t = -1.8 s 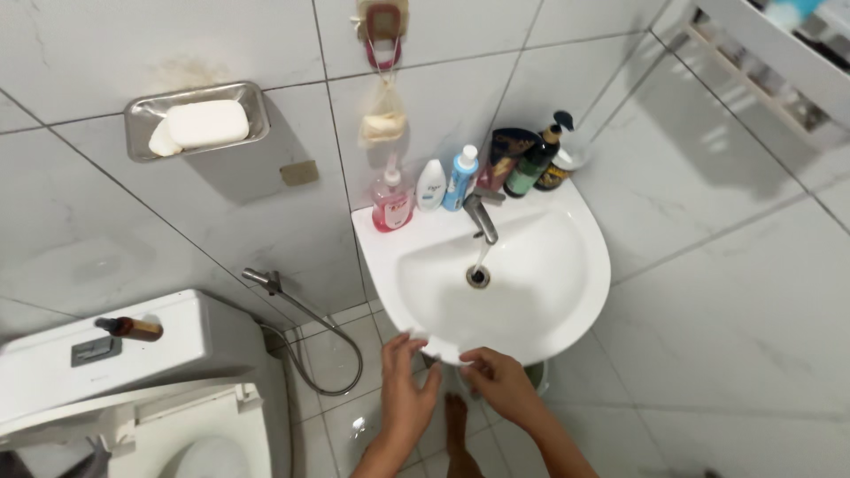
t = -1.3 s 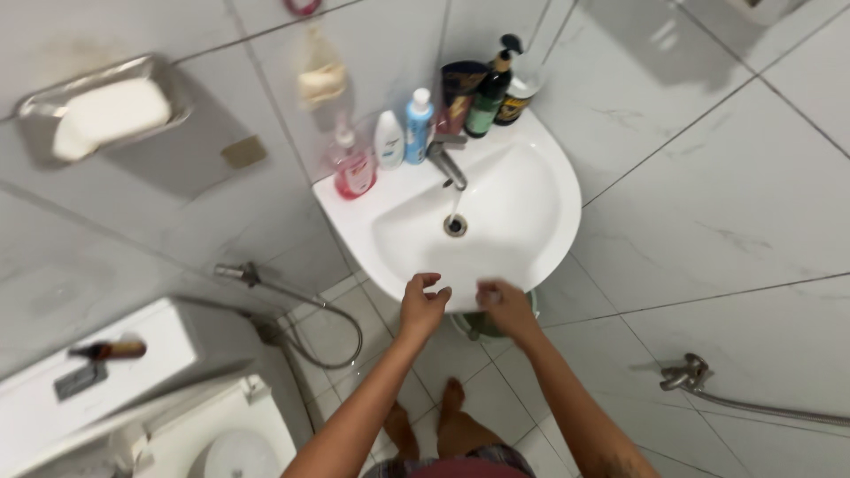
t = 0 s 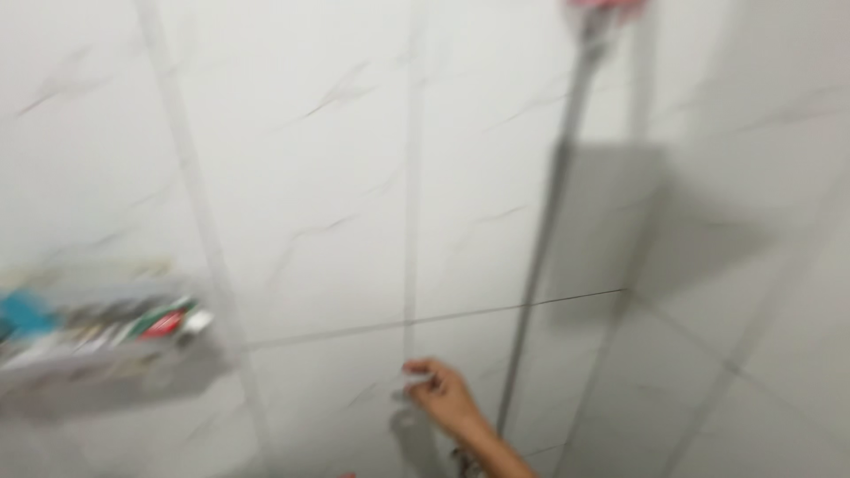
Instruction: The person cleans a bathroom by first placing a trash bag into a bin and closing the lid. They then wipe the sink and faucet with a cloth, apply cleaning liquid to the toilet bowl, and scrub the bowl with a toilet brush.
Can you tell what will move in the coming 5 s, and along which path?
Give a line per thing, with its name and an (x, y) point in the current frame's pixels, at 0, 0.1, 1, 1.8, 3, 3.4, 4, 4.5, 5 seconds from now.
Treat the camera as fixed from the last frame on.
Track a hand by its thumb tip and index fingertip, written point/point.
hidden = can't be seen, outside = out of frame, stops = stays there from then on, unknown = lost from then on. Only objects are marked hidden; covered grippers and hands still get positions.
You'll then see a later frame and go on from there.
red cloth: hidden hidden hidden hidden (386, 337) (455, 368) (462, 367) (321, 298) (350, 332)
left hand: (372, 425)/(359, 412) (373, 442)/(359, 427) outside/(590, 474) outside (394, 331)/(383, 330) (461, 397)/(451, 383) (441, 472)/(434, 455) (302, 392)/(298, 379) (233, 343)/(170, 344)
right hand: (411, 389)/(408, 370) (435, 362)/(433, 345) (615, 455)/(602, 442) outside (467, 468)/(463, 468) (501, 445)/(493, 447) (468, 376)/(467, 365) (308, 291)/(320, 285) (351, 317)/(345, 318)

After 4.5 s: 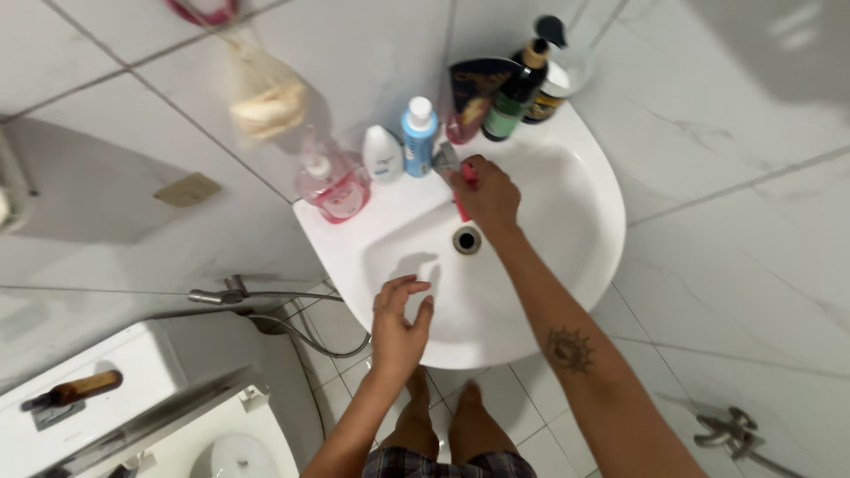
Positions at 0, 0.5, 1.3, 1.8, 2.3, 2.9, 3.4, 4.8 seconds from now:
red cloth: (465, 190) (475, 230) (455, 243) (461, 225) (456, 224) (458, 228) (360, 189) (444, 239)
pink soap pump bottle: (333, 186) (333, 186) (341, 214) (345, 197) (443, 287) (445, 296) (340, 307) (330, 183)
left hand: (428, 303)/(427, 287) (363, 213)/(300, 193) (364, 219)/(310, 197) (372, 198)/(316, 175) (467, 272)/(445, 220) (468, 271)/(442, 226) (362, 301)/(292, 287) (413, 199)/(368, 173)
right hand: (453, 177)/(467, 172) (481, 214)/(473, 211) (452, 234)/(453, 228) (471, 212)/(461, 208) (482, 212)/(465, 213) (480, 215)/(468, 217) (352, 213)/(355, 183) (450, 238)/(442, 226)

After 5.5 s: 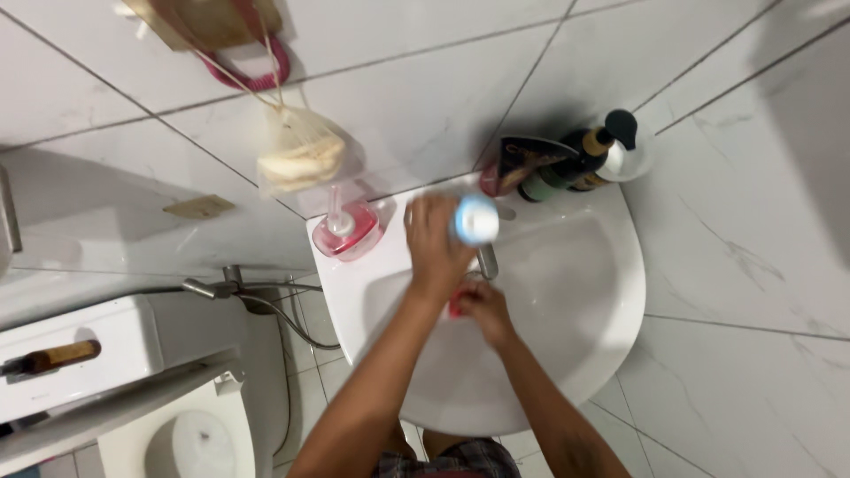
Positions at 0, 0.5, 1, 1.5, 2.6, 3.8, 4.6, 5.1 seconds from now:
red cloth: (458, 304) (408, 233) (444, 211) (421, 257) (472, 296) (488, 288) (525, 220) (517, 218)
blue bottle with white cap: (473, 223) (387, 356) (391, 364) (378, 384) (449, 234) (444, 196) stops
dark conditioner tube with pink cap: (519, 162) (519, 162) (519, 162) (519, 162) (519, 162) (519, 162) (562, 131) (583, 134)
left hand: (478, 236)/(456, 204) (408, 360)/(369, 342) (406, 365)/(369, 348) (394, 385)/(355, 371) (468, 236)/(435, 212) (412, 227)/(409, 176) (541, 148)/(566, 101) (568, 137)/(577, 123)
right hand: (459, 297)/(459, 290) (408, 248)/(400, 224) (429, 223)/(436, 198) (428, 271)/(421, 241) (460, 283)/(486, 236) (479, 250)/(494, 237) (508, 240)/(507, 221) (509, 245)/(500, 227)

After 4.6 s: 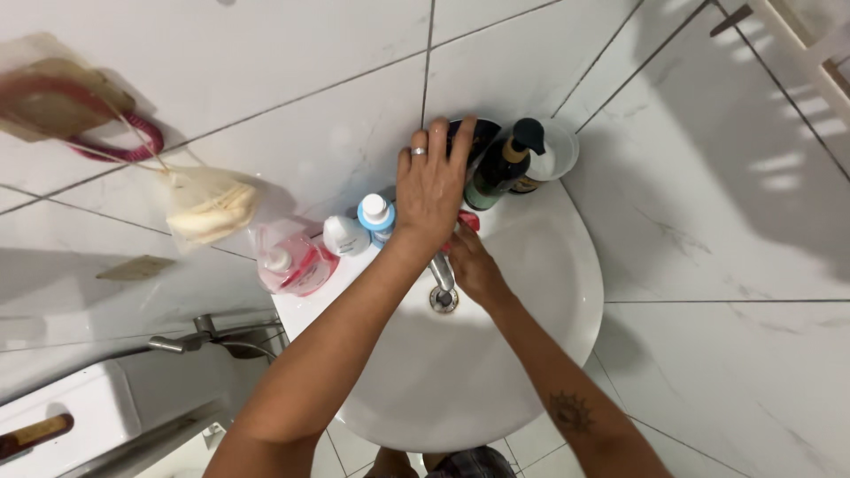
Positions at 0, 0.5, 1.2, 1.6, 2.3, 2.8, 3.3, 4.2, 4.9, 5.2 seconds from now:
red cloth: (465, 226) (460, 224) (507, 255) (438, 294) (504, 196) (555, 228) (541, 230) (379, 309) (368, 343) (509, 276)
dark conditioner tube with pink cap: (471, 139) (472, 143) (471, 154) (440, 187) stops
dark pump bottle with green label: (499, 169) (499, 169) (499, 169) (507, 152) (497, 154) (495, 163) stops
left hand: (453, 158)/(463, 112) (457, 148)/(460, 135) (462, 160)/(465, 131) (533, 176)/(519, 110) (534, 114)/(512, 103) (531, 152)/(512, 122) (497, 245)/(498, 220) (358, 403)/(351, 384) (345, 407)/(327, 380) (367, 396)/(340, 364)
right hand: (453, 248)/(447, 230) (457, 252)/(445, 236) (520, 259)/(514, 246) (471, 276)/(457, 271) (475, 210)/(468, 199) (567, 231)/(568, 218) (528, 241)/(533, 227) (393, 281)/(394, 275) (375, 346)/(373, 332) (464, 297)/(474, 281)

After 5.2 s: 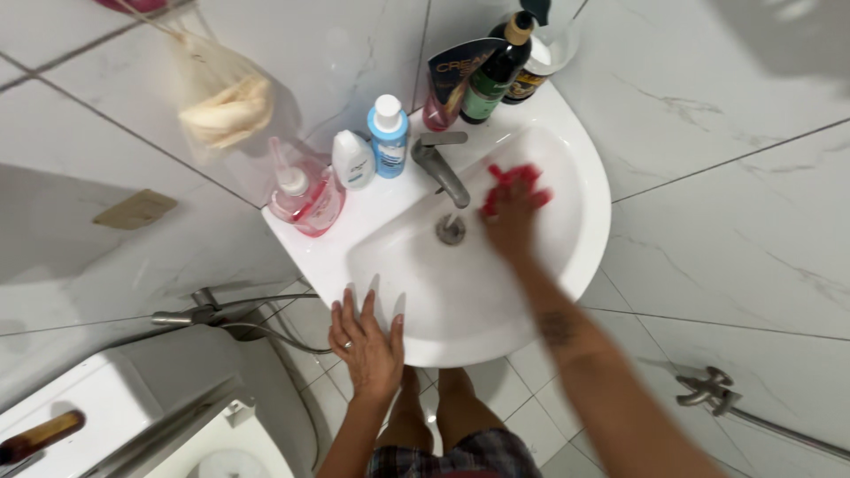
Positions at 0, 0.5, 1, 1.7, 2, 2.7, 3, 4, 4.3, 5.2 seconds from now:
red cloth: (514, 191) (506, 281) (507, 290) (402, 235) (445, 234) (495, 243) (433, 239) (336, 260) (344, 267) (493, 181)
left hand: (402, 320)/(368, 295) (402, 317)/(371, 294) (381, 317)/(334, 318) (364, 319)/(330, 324) (362, 322)/(330, 326) (366, 322)/(332, 328) (371, 322)/(337, 329) (332, 356)/(336, 329) (340, 339)/(334, 322) (350, 256)/(322, 250)
right hand: (473, 221)/(480, 203) (505, 280)/(505, 274) (482, 317)/(468, 304) (399, 233)/(402, 223) (405, 242)/(401, 231) (487, 233)/(482, 220) (415, 266)/(413, 238) (344, 305)/(322, 283) (373, 306)/(345, 294) (495, 184)/(488, 164)

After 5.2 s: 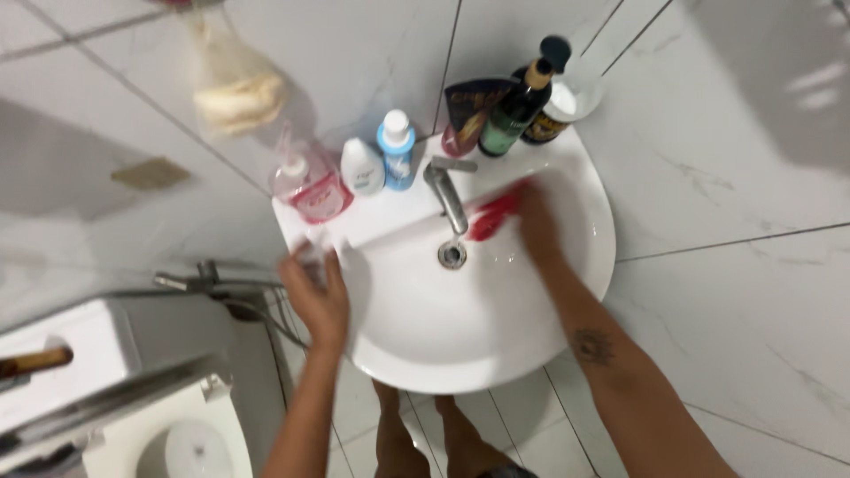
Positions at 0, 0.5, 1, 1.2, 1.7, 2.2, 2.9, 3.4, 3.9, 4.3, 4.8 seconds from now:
red cloth: (498, 212) (479, 260) (568, 160) (589, 258) (500, 240) (360, 263) (550, 323) (403, 322) (426, 251) (285, 238) (384, 371)
left hand: (335, 253)/(310, 242) (444, 224)/(454, 222) (471, 228)/(475, 224) (462, 254)/(460, 250) (386, 325)/(386, 315) (356, 354)/(354, 340) (367, 345)/(363, 336) (362, 337)/(319, 331) (352, 334)/(317, 323) (287, 357)/(316, 319) (327, 361)/(308, 351)
right hand: (500, 216)/(496, 194) (456, 245)/(448, 224) (569, 182)/(558, 160) (582, 279)/(572, 260) (473, 268)/(484, 234) (374, 266)/(376, 248) (530, 335)/(525, 318) (409, 331)/(404, 308) (416, 262)/(425, 237) (282, 264)/(272, 243) (411, 398)/(389, 397)

